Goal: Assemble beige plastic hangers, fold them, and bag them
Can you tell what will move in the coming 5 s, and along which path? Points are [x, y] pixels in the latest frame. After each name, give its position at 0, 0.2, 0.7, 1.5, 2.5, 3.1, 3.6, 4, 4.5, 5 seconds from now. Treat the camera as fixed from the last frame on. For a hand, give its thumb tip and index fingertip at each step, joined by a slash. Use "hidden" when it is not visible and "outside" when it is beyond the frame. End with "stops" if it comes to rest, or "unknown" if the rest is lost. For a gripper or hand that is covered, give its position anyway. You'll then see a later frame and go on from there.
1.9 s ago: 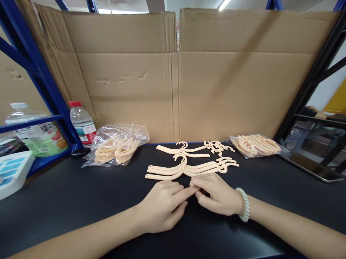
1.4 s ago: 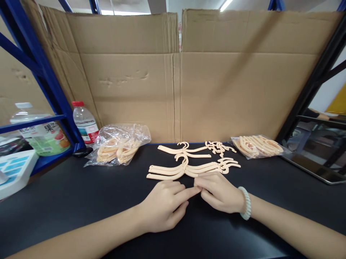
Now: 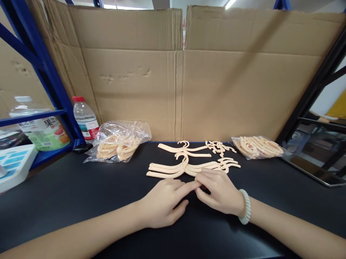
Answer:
beige plastic hanger body: [185, 152] [185, 152] [185, 152] [184, 148] [188, 141] [183, 148] stops
beige hanger end piece: hidden hidden hidden hidden hidden hidden hidden [231, 150] [233, 145] [216, 143]
left hand: [185, 202]/[202, 186] [185, 201]/[201, 182] [187, 201]/[196, 199] [188, 200]/[196, 201] [170, 165]/[178, 152] [170, 165]/[174, 157] [171, 167]/[175, 160] stops
right hand: [198, 185]/[201, 191] [201, 183]/[201, 190] [214, 153]/[209, 152] [208, 155]/[207, 157] [213, 155]/[216, 157] [231, 144]/[228, 146] [233, 151]/[232, 152] [234, 152]/[230, 153] [240, 145]/[236, 138] [222, 150]/[226, 149]

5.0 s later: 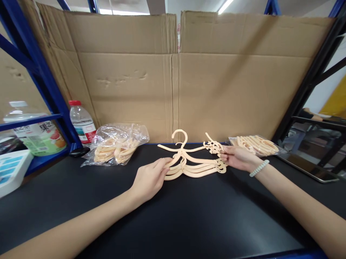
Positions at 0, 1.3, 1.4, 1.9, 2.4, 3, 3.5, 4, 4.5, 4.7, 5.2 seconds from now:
beige plastic hanger body: [182, 151] [184, 155] [185, 154] [186, 156] [186, 156] [185, 154] [179, 150] [173, 144] [181, 172] [182, 175] [181, 172]
beige hanger end piece: [214, 143] [218, 150] [218, 150] [217, 152] [217, 152] [217, 149] [219, 144] [222, 147] [226, 168] stops
left hand: [167, 168]/[171, 161] [166, 168]/[171, 164] [167, 168]/[171, 164] [167, 168]/[171, 165] [167, 168]/[171, 165] [166, 168]/[171, 165] [165, 166]/[169, 160] [159, 157]/[157, 159] [157, 181]/[159, 184] [157, 181]/[158, 186] [157, 179]/[157, 182]
right hand: [219, 150]/[223, 149] [215, 158]/[217, 159] [214, 159]/[217, 160] [214, 158]/[218, 160] [214, 159]/[218, 160] [209, 159]/[217, 157] [213, 152]/[212, 148] [223, 145]/[220, 146] [228, 169]/[227, 167] [228, 172]/[228, 169] [229, 172]/[229, 169]

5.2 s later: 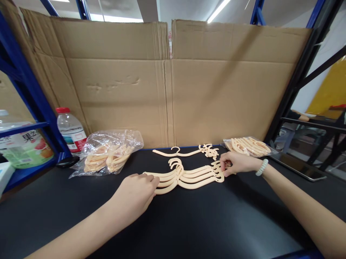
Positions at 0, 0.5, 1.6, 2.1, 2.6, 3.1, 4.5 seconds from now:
left hand: [151, 188]/[152, 191] [151, 188]/[152, 192] [148, 186]/[151, 190] [161, 198]/[174, 188] [183, 221]/[180, 186] [184, 218]/[181, 183] [186, 230]/[200, 217]
right hand: [224, 175]/[225, 173] [225, 176]/[226, 174] [225, 176]/[228, 174] [212, 162]/[213, 158] [190, 193]/[187, 171] [195, 183]/[188, 170] [191, 196]/[187, 199]

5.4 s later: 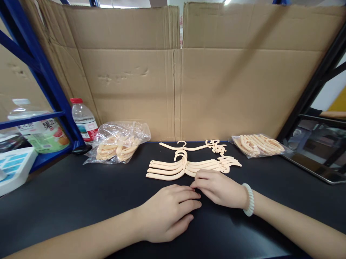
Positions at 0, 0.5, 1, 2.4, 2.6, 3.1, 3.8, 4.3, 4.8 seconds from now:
beige plastic hanger body: [183, 147] [183, 147] [183, 147] [181, 137] [179, 132] [185, 162] [180, 157] [175, 159] [176, 159]
beige hanger end piece: hidden hidden hidden hidden hidden [225, 149] [224, 139] [214, 148] [221, 143]
left hand: [192, 217]/[207, 209] [191, 218]/[205, 208] [185, 195]/[198, 182] [168, 138]/[171, 139] [163, 139]/[167, 138] [169, 177]/[176, 172] [168, 175]/[172, 174] [165, 173]/[169, 173] [167, 172]/[170, 172]
right hand: [200, 186]/[192, 192] [200, 186]/[192, 192] [200, 181]/[194, 186] [219, 150]/[218, 152] [221, 148]/[219, 151] [229, 149]/[225, 149] [228, 137]/[226, 137] [216, 148]/[214, 148] [214, 155]/[215, 149]

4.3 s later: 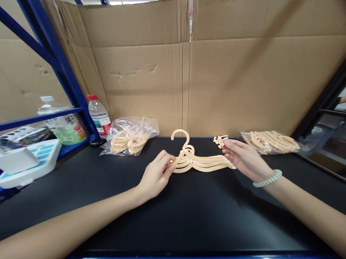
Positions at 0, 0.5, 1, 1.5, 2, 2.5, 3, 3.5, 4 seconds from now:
beige plastic hanger body: [183, 153] [185, 152] [185, 152] [188, 156] [185, 153] [184, 148] [177, 141] [192, 164] [193, 168]
beige hanger end piece: [222, 142] [230, 137] [229, 144] [227, 148] [229, 145] [230, 144] [229, 140] [239, 166] [238, 165]
left hand: [174, 165]/[178, 165] [176, 164]/[178, 164] [176, 164]/[178, 163] [175, 165]/[178, 164] [175, 164]/[179, 163] [175, 163]/[180, 162] [172, 157]/[173, 152] [178, 173]/[181, 174] [178, 178]/[185, 174]
right hand: [225, 142]/[222, 142] [223, 148]/[224, 143] [224, 153]/[229, 155] [220, 156]/[227, 157] [219, 156]/[226, 156] [218, 154]/[227, 156] [234, 138]/[230, 137] [241, 164]/[240, 162] [236, 162]/[240, 161]

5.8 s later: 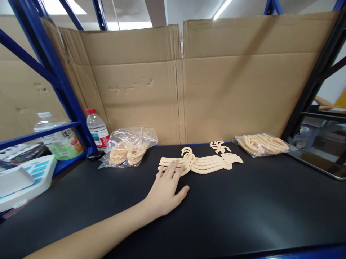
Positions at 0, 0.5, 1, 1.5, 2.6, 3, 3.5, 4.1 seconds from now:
beige hanger end piece: hidden hidden hidden [225, 147] [226, 146] [224, 141] [210, 151] [187, 179]
left hand: [186, 187]/[184, 169] [185, 187]/[186, 170] [187, 194]/[196, 188] [189, 195]/[198, 193] [188, 196]/[197, 192] [188, 196]/[197, 192] [194, 198]/[201, 193] [189, 176]/[188, 185]

